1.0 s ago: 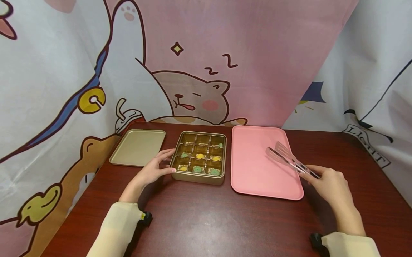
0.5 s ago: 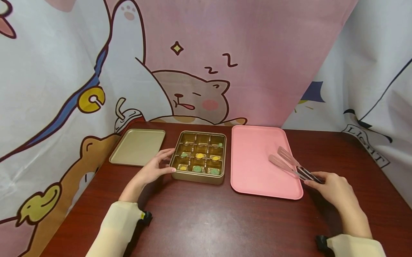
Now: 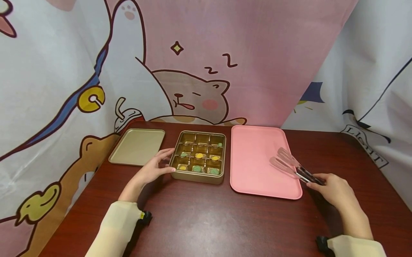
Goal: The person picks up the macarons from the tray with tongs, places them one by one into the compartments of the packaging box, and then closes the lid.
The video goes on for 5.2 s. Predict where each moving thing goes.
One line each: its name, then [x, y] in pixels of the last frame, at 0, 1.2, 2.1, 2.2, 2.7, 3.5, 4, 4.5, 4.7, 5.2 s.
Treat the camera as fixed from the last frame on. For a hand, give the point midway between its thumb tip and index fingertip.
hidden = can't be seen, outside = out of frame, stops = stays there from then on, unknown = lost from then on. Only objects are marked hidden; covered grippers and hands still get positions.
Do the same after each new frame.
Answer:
gold square tin lid: [138, 146] [138, 146] [138, 146] [138, 146] [137, 147] [137, 158] [136, 161] [134, 160] [132, 156] [132, 146]
left hand: [179, 159] [145, 154] [115, 154] [113, 156] [113, 157] [113, 167] [113, 166] [110, 165] [107, 160] [105, 149]
right hand: [317, 178] [272, 166] [210, 179] [204, 183] [185, 196] [167, 193] [154, 183] [156, 177] [158, 171] [167, 158]

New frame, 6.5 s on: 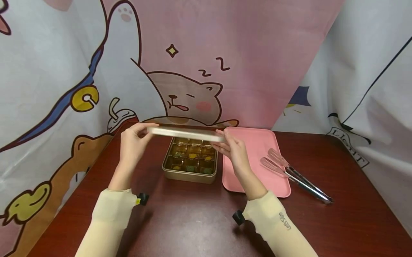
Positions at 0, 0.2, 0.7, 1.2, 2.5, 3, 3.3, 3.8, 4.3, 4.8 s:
gold square tin lid: [186, 133] [187, 138] [191, 144] [192, 148] stops
left hand: [160, 128] [162, 129] [173, 136] [176, 142] [174, 145] [175, 145] [175, 145] [175, 141] [179, 133] [179, 134]
right hand: [224, 131] [222, 135] [221, 140] [222, 145] [221, 149] [221, 149] [221, 149] [221, 144] [221, 137] [221, 138]

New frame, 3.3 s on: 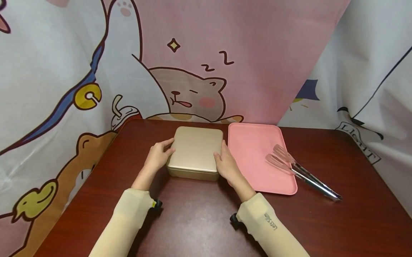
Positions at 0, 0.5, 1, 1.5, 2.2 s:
left hand: [178, 142] [178, 139] [182, 130] [182, 131] [179, 144]
right hand: [225, 146] [225, 141] [225, 134] [225, 134] [223, 150]

